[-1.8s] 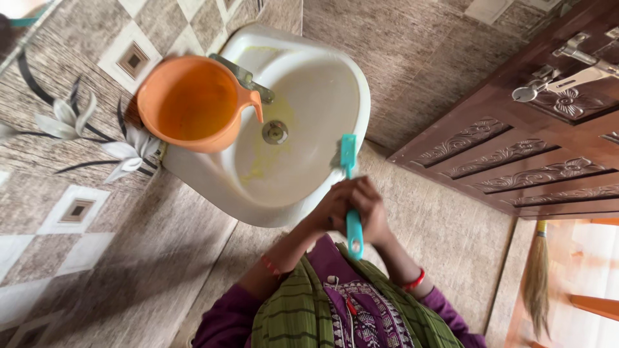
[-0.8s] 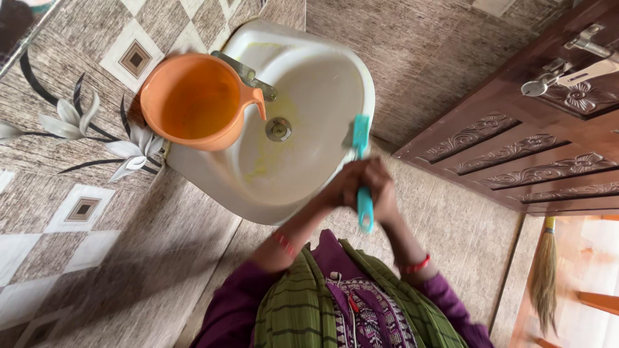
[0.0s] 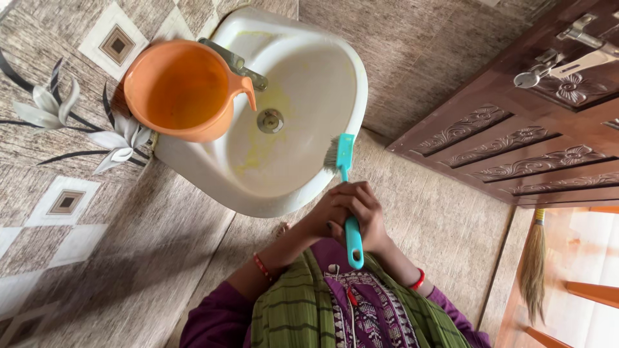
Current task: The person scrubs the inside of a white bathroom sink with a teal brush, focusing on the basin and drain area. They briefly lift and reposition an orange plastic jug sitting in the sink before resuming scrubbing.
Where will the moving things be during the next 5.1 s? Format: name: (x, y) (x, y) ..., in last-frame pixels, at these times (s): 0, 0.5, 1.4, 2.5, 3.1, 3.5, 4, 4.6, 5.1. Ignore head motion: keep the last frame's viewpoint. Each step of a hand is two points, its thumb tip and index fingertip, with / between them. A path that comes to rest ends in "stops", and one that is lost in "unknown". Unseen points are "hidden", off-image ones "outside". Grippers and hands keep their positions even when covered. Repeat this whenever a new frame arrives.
teal scrub brush: (349, 198) (373, 122) (367, 155) (349, 204) (368, 139) (344, 202) (371, 125) (356, 170) (361, 172)
left hand: (366, 222)/(364, 215) (388, 147)/(385, 144) (373, 180)/(372, 174) (364, 213)/(360, 207) (378, 164)/(377, 158) (366, 210)/(366, 205) (383, 150)/(382, 141) (368, 187)/(369, 178) (382, 188)/(378, 182)
right hand: (336, 221)/(339, 204) (365, 142)/(369, 131) (352, 180)/(356, 160) (333, 224)/(336, 211) (353, 166)/(358, 144) (329, 227)/(331, 206) (359, 151)/(363, 131) (344, 191)/(347, 180) (353, 191)/(361, 181)

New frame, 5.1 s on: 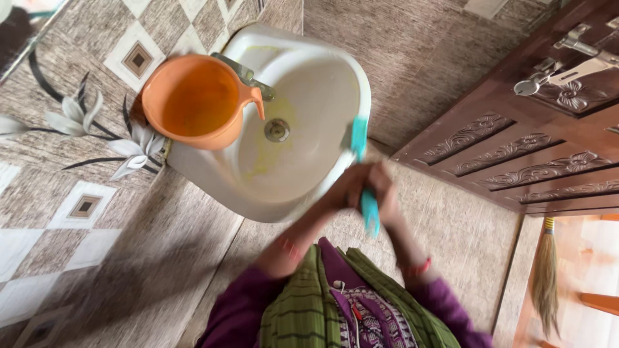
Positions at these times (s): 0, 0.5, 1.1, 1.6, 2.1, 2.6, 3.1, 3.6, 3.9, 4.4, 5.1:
teal scrub brush: (364, 176) (366, 163) (353, 210) (375, 136) (356, 197) (374, 145) (363, 179) (368, 162) (355, 200) (376, 132) (374, 139)
left hand: (385, 191)/(381, 186) (385, 186)/(381, 184) (372, 231)/(369, 228) (390, 165)/(388, 162) (372, 215)/(371, 208) (389, 166)/(383, 162) (381, 198)/(377, 195) (377, 184)/(380, 174) (372, 225)/(368, 217) (388, 161)/(384, 157) (381, 175)/(379, 169)
right hand: (356, 195)/(363, 185) (352, 183)/(360, 171) (338, 234)/(341, 216) (363, 160)/(367, 142) (342, 218)/(342, 200) (364, 169)/(366, 151) (351, 199)/(353, 181) (357, 183)/(360, 168) (342, 223)/(344, 205) (365, 155)/(366, 140) (364, 161)/(366, 146)

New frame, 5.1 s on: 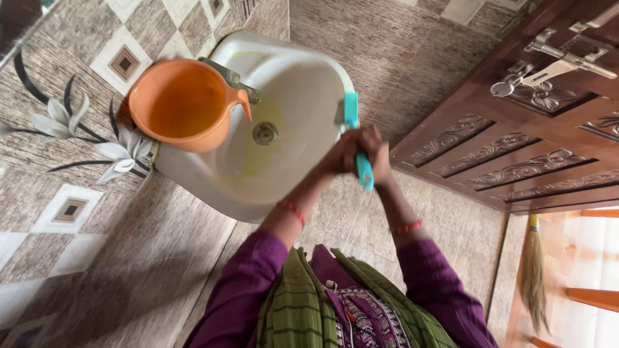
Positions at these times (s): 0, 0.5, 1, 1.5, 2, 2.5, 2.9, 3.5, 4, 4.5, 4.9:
teal scrub brush: (357, 140) (344, 206) (361, 141) (350, 196) (352, 155) (346, 168) (353, 154) (351, 136) (345, 192) (357, 125) (346, 202)
left hand: (366, 176)/(364, 170) (358, 230)/(356, 220) (375, 163)/(369, 159) (363, 222)/(355, 217) (365, 176)/(362, 172) (359, 187)/(361, 178) (363, 175)/(364, 166) (365, 158)/(365, 151) (356, 210)/(356, 202) (366, 147)/(363, 143) (367, 219)/(361, 215)
right hand: (347, 161)/(349, 147) (330, 229)/(334, 210) (350, 165)/(353, 150) (335, 220)/(338, 200) (339, 180)/(342, 157) (334, 190)/(335, 175) (341, 178)/(342, 159) (338, 158)/(339, 137) (331, 214)/(334, 197) (347, 147)/(349, 129) (333, 222)/(336, 210)

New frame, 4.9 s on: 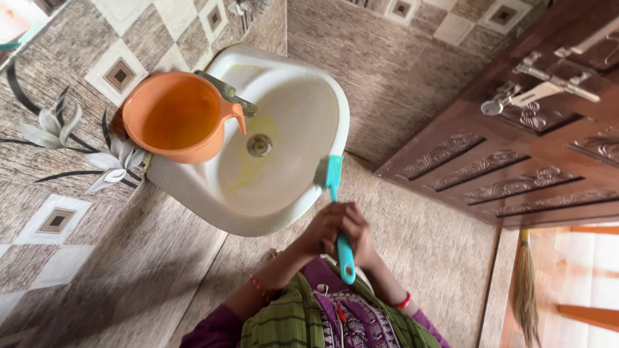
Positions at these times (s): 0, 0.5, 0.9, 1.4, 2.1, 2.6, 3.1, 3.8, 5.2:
teal scrub brush: (339, 217) (352, 140) (340, 210) (354, 135) (345, 169) (341, 198) (347, 150) (345, 222) (360, 171)
left hand: (360, 234)/(353, 230) (359, 171)/(354, 168) (358, 230)/(353, 225) (366, 157)/(362, 154) (359, 187)/(357, 184) (351, 214)/(349, 208) (361, 177)/(359, 173) (352, 244)/(354, 233) (372, 190)/(367, 182)
right hand: (325, 236)/(328, 224) (345, 162)/(346, 146) (327, 231)/(328, 217) (346, 157)/(348, 141) (332, 191)/(335, 175) (328, 218)/(332, 204) (334, 176)/(336, 151) (330, 230)/(336, 218) (358, 190)/(356, 174)

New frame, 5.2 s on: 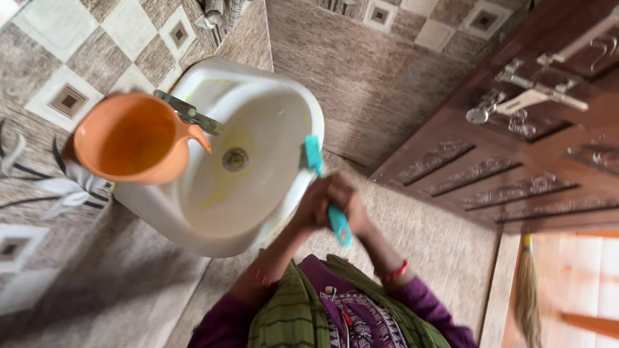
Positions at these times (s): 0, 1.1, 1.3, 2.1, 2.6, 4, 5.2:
teal scrub brush: (325, 189) (314, 104) (319, 112) (328, 109) (311, 164) (249, 148) (277, 162)
left hand: (341, 208)/(336, 200) (330, 119)/(327, 118) (340, 131)/(335, 128) (340, 126)/(336, 117) (329, 165)/(317, 161) (273, 154)/(263, 153) (298, 160)/(291, 161)
right hand: (318, 212)/(317, 195) (320, 119)/(309, 100) (323, 129)/(313, 110) (340, 128)/(328, 112) (337, 182)/(314, 168) (267, 161)/(274, 159) (285, 167)/(284, 166)

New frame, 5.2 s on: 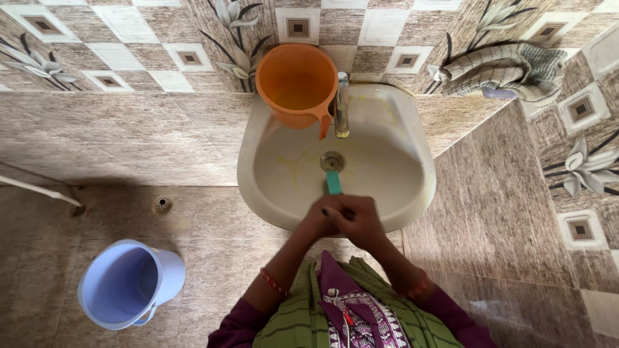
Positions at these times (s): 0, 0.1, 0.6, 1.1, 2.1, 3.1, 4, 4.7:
teal scrub brush: (337, 198) (340, 206) (327, 176) (322, 193) (319, 178) (356, 201) (346, 189) (340, 191)
left hand: (353, 217)/(350, 210) (363, 232)/(362, 223) (350, 191)/(344, 187) (351, 204)/(344, 202) (346, 197)/(341, 193) (378, 213)/(378, 204) (370, 197)/(368, 188) (360, 208)/(358, 200)
right hand: (330, 207)/(332, 206) (347, 213)/(353, 217) (331, 179)/(341, 187) (330, 193)/(344, 203) (333, 183)/(346, 193) (345, 219)/(352, 200) (359, 187)/(352, 184) (355, 200)/(348, 193)

